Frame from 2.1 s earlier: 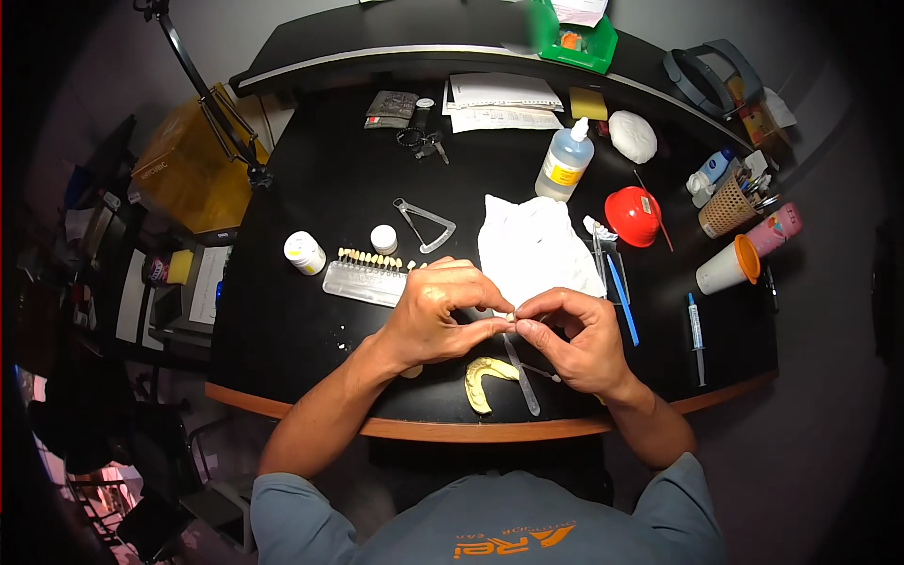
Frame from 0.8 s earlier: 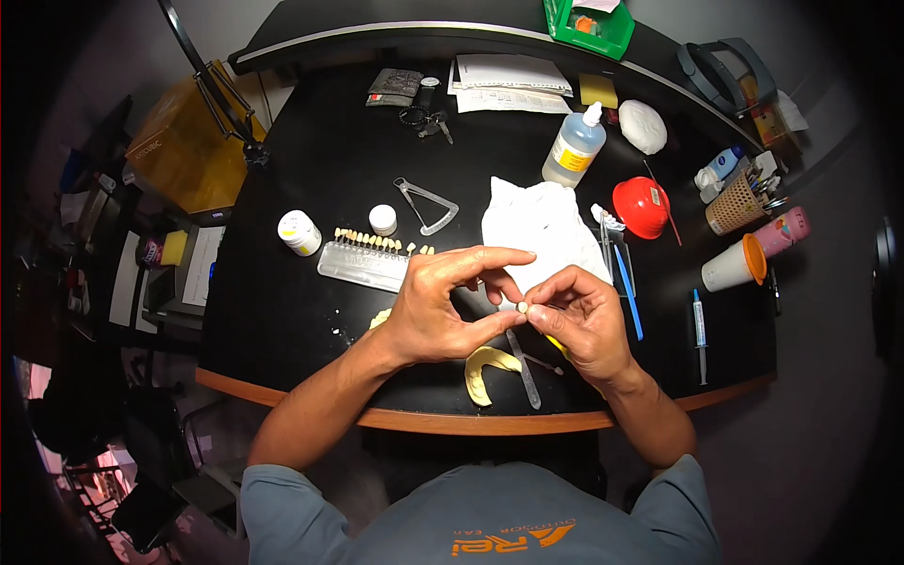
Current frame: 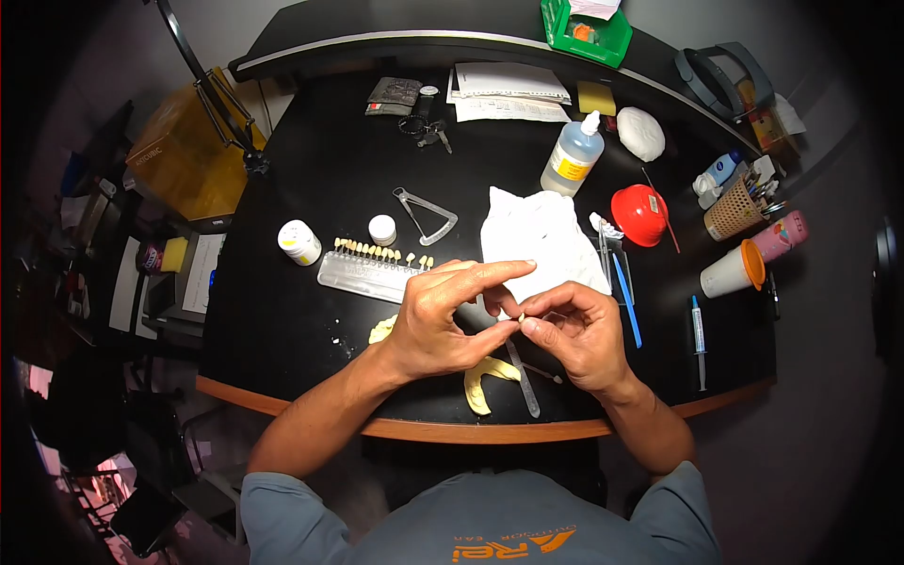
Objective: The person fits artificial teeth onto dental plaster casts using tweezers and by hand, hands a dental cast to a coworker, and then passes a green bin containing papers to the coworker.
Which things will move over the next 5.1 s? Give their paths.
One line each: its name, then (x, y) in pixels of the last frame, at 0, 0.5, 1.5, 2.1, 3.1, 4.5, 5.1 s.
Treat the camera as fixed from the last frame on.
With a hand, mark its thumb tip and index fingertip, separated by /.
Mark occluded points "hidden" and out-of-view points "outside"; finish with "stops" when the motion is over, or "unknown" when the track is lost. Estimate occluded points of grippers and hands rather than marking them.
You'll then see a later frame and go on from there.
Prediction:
small white artificial tooth crown: (521, 319) (522, 316) (526, 316) (524, 320) (529, 324) (539, 306) (520, 322)
yellow full-arch dental plaster cast: (381, 331) (381, 331) (381, 331) (381, 331) hidden hidden (405, 346)
left hand: (513, 322)/(531, 263) (513, 322)/(528, 267) (512, 324)/(487, 316) (512, 324)/(491, 316) (514, 326)/(504, 319) (437, 359)/(470, 329) (409, 380)/(399, 314)
right hand: (527, 324)/(525, 312) (528, 324)/(529, 313) (534, 323)/(532, 313) (529, 330)/(527, 318) (537, 328)/(523, 317) (547, 310)/(536, 300) (529, 326)/(522, 317)

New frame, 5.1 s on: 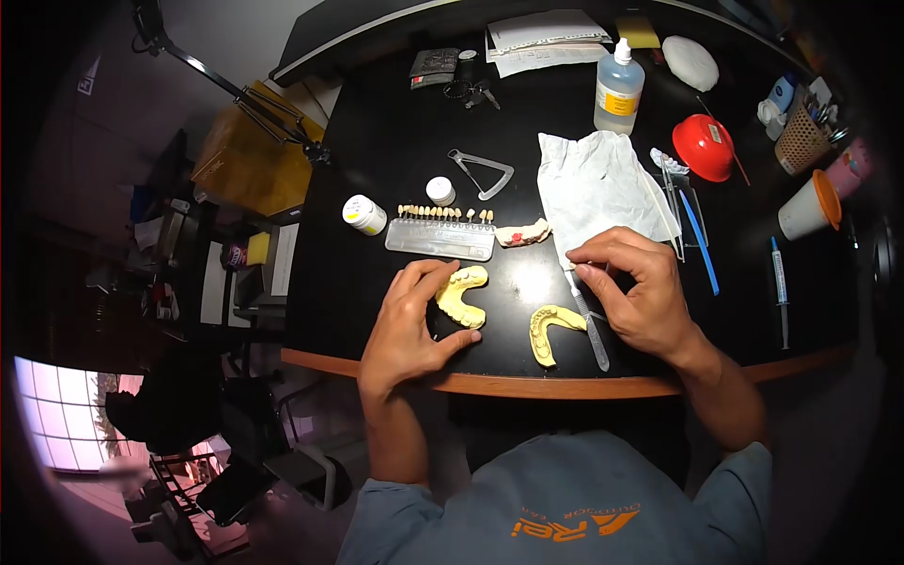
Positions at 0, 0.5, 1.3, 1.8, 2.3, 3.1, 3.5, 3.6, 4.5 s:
small white artificial tooth crown: (573, 266) (578, 261) (601, 235) (585, 246) hidden hidden hidden hidden hidden
yellow full-arch dental plaster cast: (459, 297) (538, 264) (558, 250) (555, 267) (555, 276) (554, 261) (554, 262) (554, 260) (570, 282)
left hand: (473, 334)/(457, 268) (563, 306)/(525, 235) (564, 290)/(562, 216) (552, 313)/(577, 227) (551, 321)/(576, 218) (544, 291)/(569, 221) (541, 291)/(573, 218) (542, 291)/(574, 217) (567, 323)/(594, 219)
right hand: (584, 269)/(576, 260) (585, 267)/(575, 255) (608, 245)/(613, 206) (597, 253)/(593, 239) (592, 267)/(588, 260) (598, 267)/(587, 260) (601, 270)/(585, 262) (601, 268)/(585, 263) (600, 264)/(601, 249)

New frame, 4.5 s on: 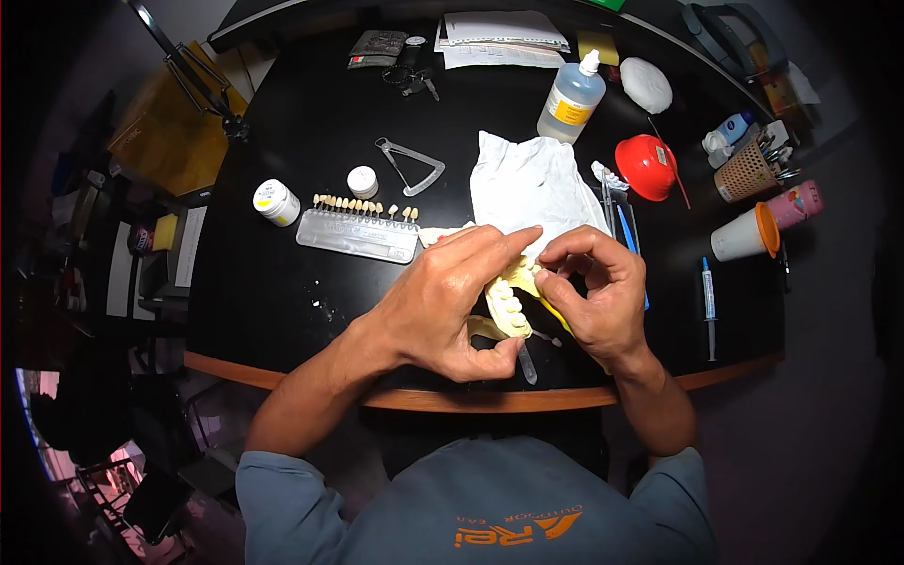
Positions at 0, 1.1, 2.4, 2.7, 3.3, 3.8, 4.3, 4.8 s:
yellow full-arch dental plaster cast: (510, 297) (501, 273) (526, 267) (524, 272) (511, 300) (510, 301) (507, 267) (505, 269)
left hand: (502, 340)/(542, 231) (490, 313)/(519, 221) (509, 282)/(509, 264) (508, 276)/(509, 266) (506, 274)/(511, 257) (504, 275)/(513, 255) (509, 282)/(516, 213) (505, 286)/(518, 214)
right hand: (540, 277)/(542, 262) (540, 294)/(541, 268) (533, 285)/(547, 256) (532, 285)/(547, 254) (527, 292)/(543, 250) (526, 292)/(543, 252) (528, 289)/(546, 259) (535, 290)/(548, 271)

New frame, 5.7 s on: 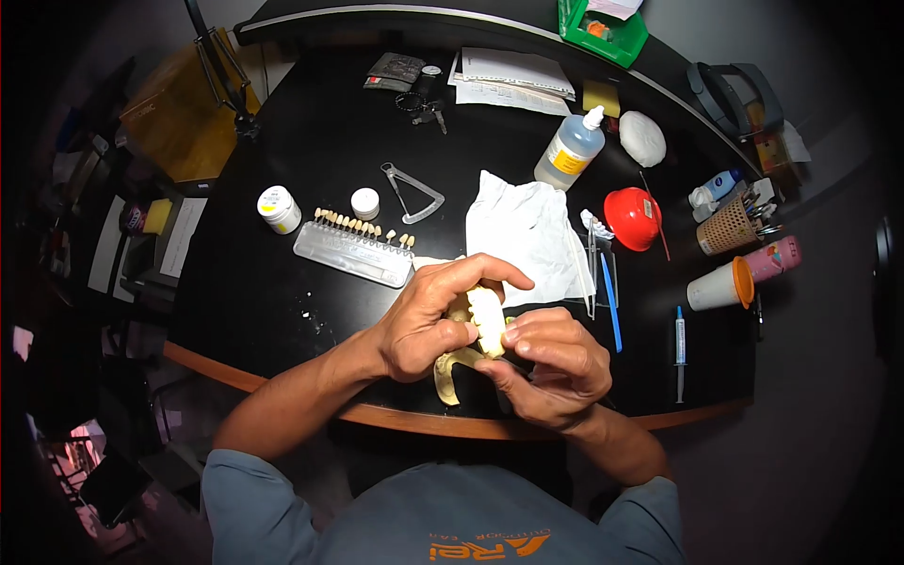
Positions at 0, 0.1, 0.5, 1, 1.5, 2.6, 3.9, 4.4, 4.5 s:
small white artificial tooth crown: hidden hidden hidden hidden hidden hidden (493, 323) (508, 312) (504, 313)
yellow full-arch dental plaster cast: (486, 319) (478, 324) (474, 332) (474, 333) (479, 319) (471, 306) (478, 336) (435, 321) (410, 334)
left hand: (469, 346)/(518, 279) (456, 351)/(517, 285) (451, 363)/(519, 290) (459, 366)/(514, 287) (463, 350)/(512, 262) (463, 291)/(500, 267) (474, 318)/(505, 269) (419, 312)/(432, 296) (404, 323)/(408, 314)
right hand: (481, 367)/(518, 344) (471, 375)/(504, 357) (465, 383)/(500, 372) (465, 384)/(500, 375) (479, 363)/(510, 340) (511, 315)/(521, 289) (493, 330)/(504, 306) (502, 325)/(510, 307) (501, 325)/(506, 308)

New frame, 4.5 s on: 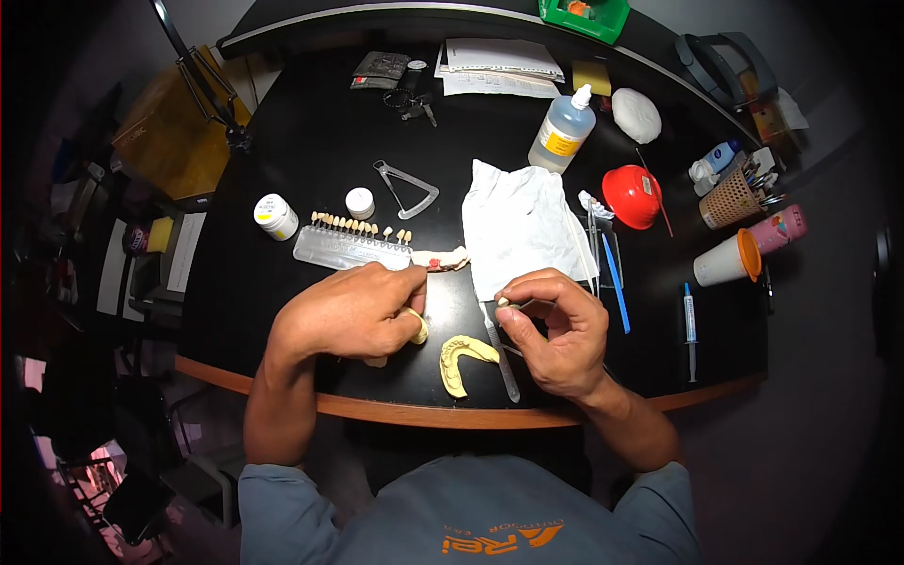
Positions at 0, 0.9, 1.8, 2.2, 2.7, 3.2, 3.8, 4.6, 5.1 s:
small white artificial tooth crown: (503, 301) (485, 308) (440, 235) (342, 165) (314, 262) (298, 351) (303, 365) (402, 368) hidden
yellow full-arch dental plaster cast: (412, 329) (397, 353) stops
left hand: (404, 318)/(409, 309) (460, 321)/(467, 292) (437, 239)/(455, 225) (338, 167)/(355, 154) (314, 292)/(313, 269) (305, 360)/(300, 333) (310, 372)/(305, 349) (400, 368)/(361, 289) (407, 395)/(387, 300)
right hand: (501, 313)/(504, 296) (489, 319)/(495, 307) (642, 283)/(646, 274) (622, 341)/(624, 336) (600, 244)/(610, 241) (593, 232)/(605, 235) (589, 229)/(600, 233) (421, 372)/(408, 366) (426, 350)/(430, 340)

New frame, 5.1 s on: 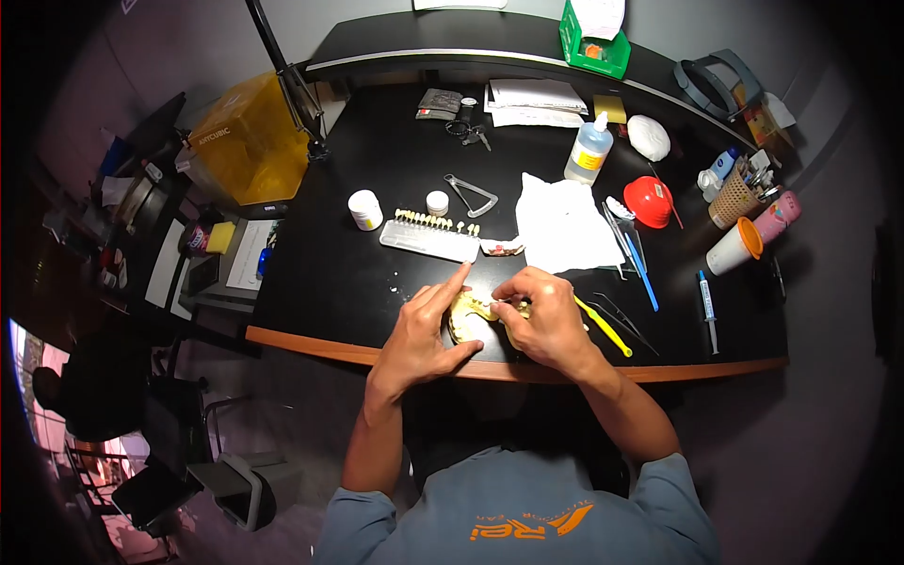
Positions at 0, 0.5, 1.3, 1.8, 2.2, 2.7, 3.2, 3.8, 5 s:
yellow full-arch dental plaster cast: (466, 315) (458, 335) (423, 357) (197, 341) (148, 356) (133, 370) (131, 377) hidden hidden
left hand: (479, 347)/(468, 263) (479, 358)/(451, 278) (444, 377)/(400, 305) (208, 345)/(179, 337) (154, 351)/(140, 357) (138, 359)/(126, 373) (135, 368)/(125, 387) (160, 361)/(164, 369) (450, 391)/(440, 390)
right hand: (497, 305)/(499, 299) (482, 322)/(483, 310) (443, 350)/(443, 328) (413, 378)/(403, 355) (387, 365)/(379, 343) (371, 360)/(375, 339) (373, 366)/(377, 339) (392, 370)/(378, 346) (650, 323)/(653, 318)

